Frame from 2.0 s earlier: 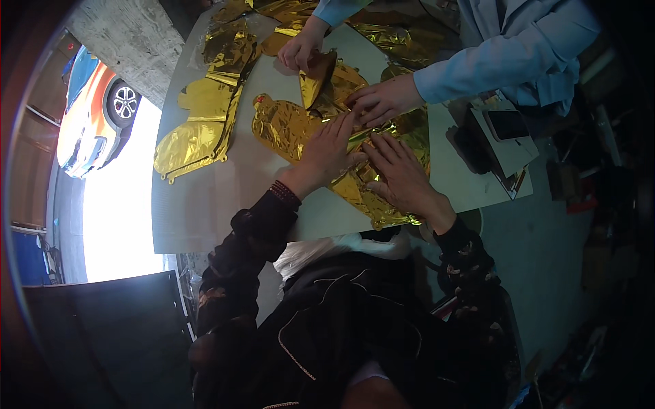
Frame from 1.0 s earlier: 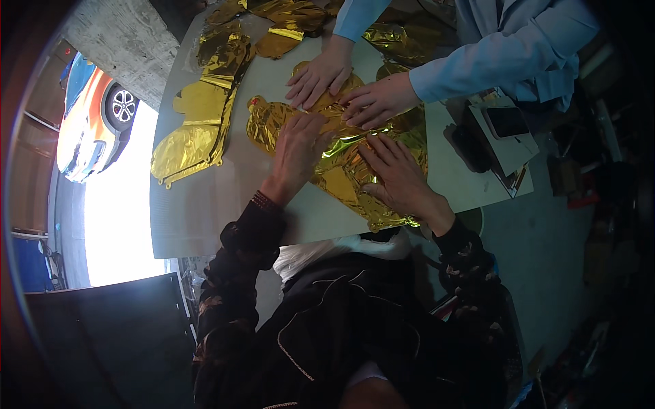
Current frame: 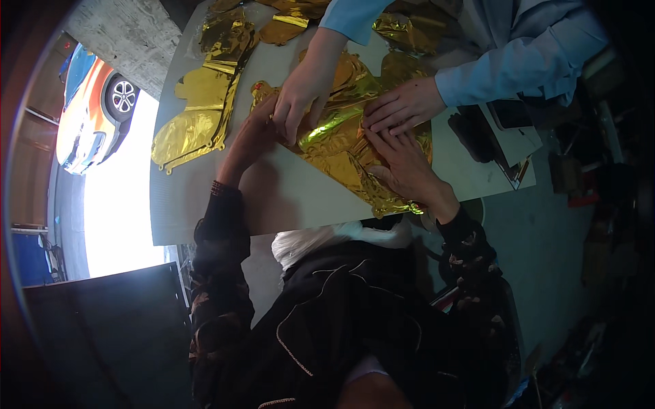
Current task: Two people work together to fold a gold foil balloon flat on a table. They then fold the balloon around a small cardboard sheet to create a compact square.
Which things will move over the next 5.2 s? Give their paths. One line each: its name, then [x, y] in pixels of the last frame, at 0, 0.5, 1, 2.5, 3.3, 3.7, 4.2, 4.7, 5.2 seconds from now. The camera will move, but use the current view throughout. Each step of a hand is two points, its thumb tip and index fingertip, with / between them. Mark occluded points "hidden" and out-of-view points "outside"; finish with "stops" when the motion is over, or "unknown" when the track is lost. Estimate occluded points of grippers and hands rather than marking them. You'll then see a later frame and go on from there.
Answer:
gold foil balloon: [341, 138] [344, 139] [344, 139] [341, 135] [352, 134] [354, 132] [363, 130] [362, 130] [361, 124]
left hand: [283, 118]/[287, 97] [250, 125]/[236, 105] [257, 120]/[238, 99] [256, 104]/[248, 97] [257, 90]/[264, 79] [251, 93]/[255, 86] [291, 114]/[291, 100] [316, 125]/[318, 101] [345, 131]/[336, 102]
right hand: [369, 169]/[370, 126] [399, 175]/[398, 134] [427, 196]/[432, 159] [375, 218]/[379, 213] [383, 212]/[390, 210] [416, 197]/[420, 178] [420, 182]/[424, 155] [407, 188]/[415, 157] [403, 191]/[413, 161]

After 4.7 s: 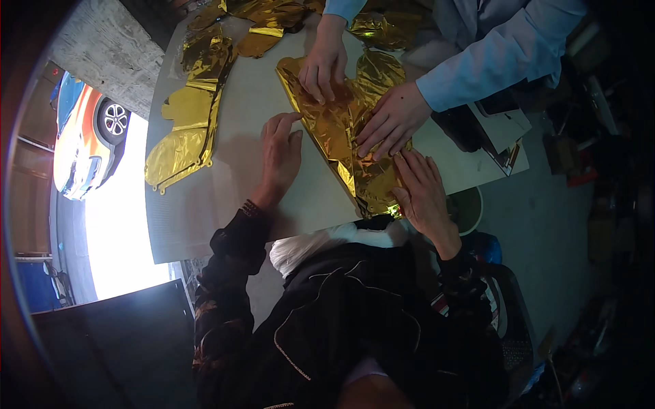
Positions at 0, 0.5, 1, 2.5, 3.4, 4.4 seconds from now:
left hand: [297, 133]/[297, 110] [327, 136]/[316, 108] [333, 138]/[320, 110] [347, 143]/[339, 111] [347, 145]/[340, 112] [348, 145]/[329, 119]
right hand: [394, 186]/[399, 154] [391, 189]/[398, 159] [388, 190]/[397, 158] [349, 248]/[336, 214] [402, 211]/[410, 188] [407, 186]/[407, 173]

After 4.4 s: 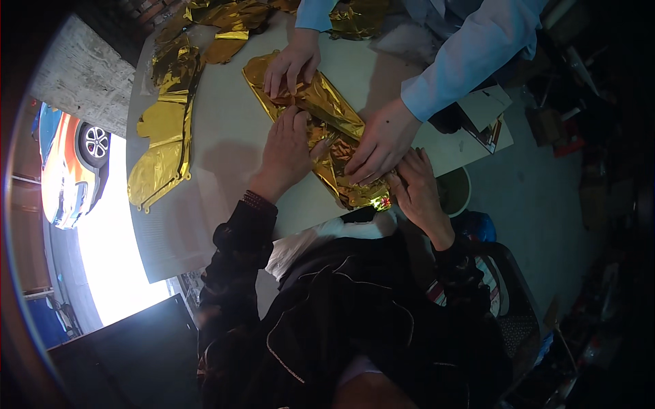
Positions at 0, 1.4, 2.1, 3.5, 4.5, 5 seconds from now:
gold foil balloon: [324, 128] [321, 128] [318, 133] [332, 141] [324, 129] [323, 133]
left hand: [325, 139]/[304, 116] [299, 131]/[297, 105] [303, 187]/[308, 171] [334, 131]/[334, 100] [313, 117]/[320, 105] [315, 125]/[323, 106]
right hand: [389, 175]/[388, 161] [409, 173]/[405, 161] [415, 170]/[413, 155] [425, 178]/[424, 160] [412, 167]/[407, 140] [408, 177]/[405, 149]

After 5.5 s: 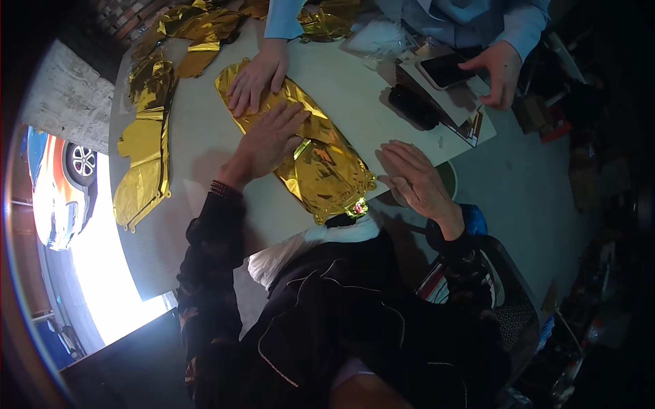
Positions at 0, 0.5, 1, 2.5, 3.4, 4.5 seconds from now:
gold foil balloon: [307, 143] [307, 143] [299, 142] [310, 171] [321, 181] [318, 178]
left hand: [296, 139]/[305, 111] [294, 140]/[300, 113] [298, 142]/[301, 113] [231, 129]/[220, 108] [299, 174]/[278, 109] [236, 135]/[238, 115]
right hand: [389, 180]/[383, 150] [380, 170]/[373, 133] [327, 168]/[318, 125] [313, 144]/[296, 131] [307, 104]/[278, 125] [348, 146]/[333, 134]

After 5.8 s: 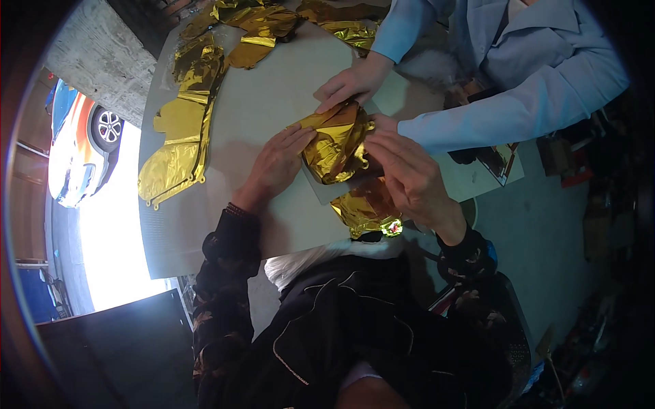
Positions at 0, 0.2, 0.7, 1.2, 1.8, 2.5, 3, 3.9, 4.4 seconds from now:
gold foil balloon: [343, 153] [335, 155] [342, 153] [323, 128] [314, 102] [355, 164] [361, 174] [364, 193] [363, 192]
left hand: [293, 153]/[311, 132] [294, 154]/[313, 134] [299, 151]/[317, 135] [303, 126]/[308, 106] [276, 106]/[289, 117] [310, 141]/[315, 129] [290, 152]/[309, 146] [290, 156]/[307, 148] [290, 151]/[302, 141]
right hand: [393, 167]/[370, 144] [364, 180]/[340, 153] [346, 218]/[333, 177] [359, 220]/[347, 189] [369, 211]/[354, 194] [369, 210]/[355, 195] [404, 220]/[397, 212] [426, 208]/[419, 196] [425, 207]/[417, 196]

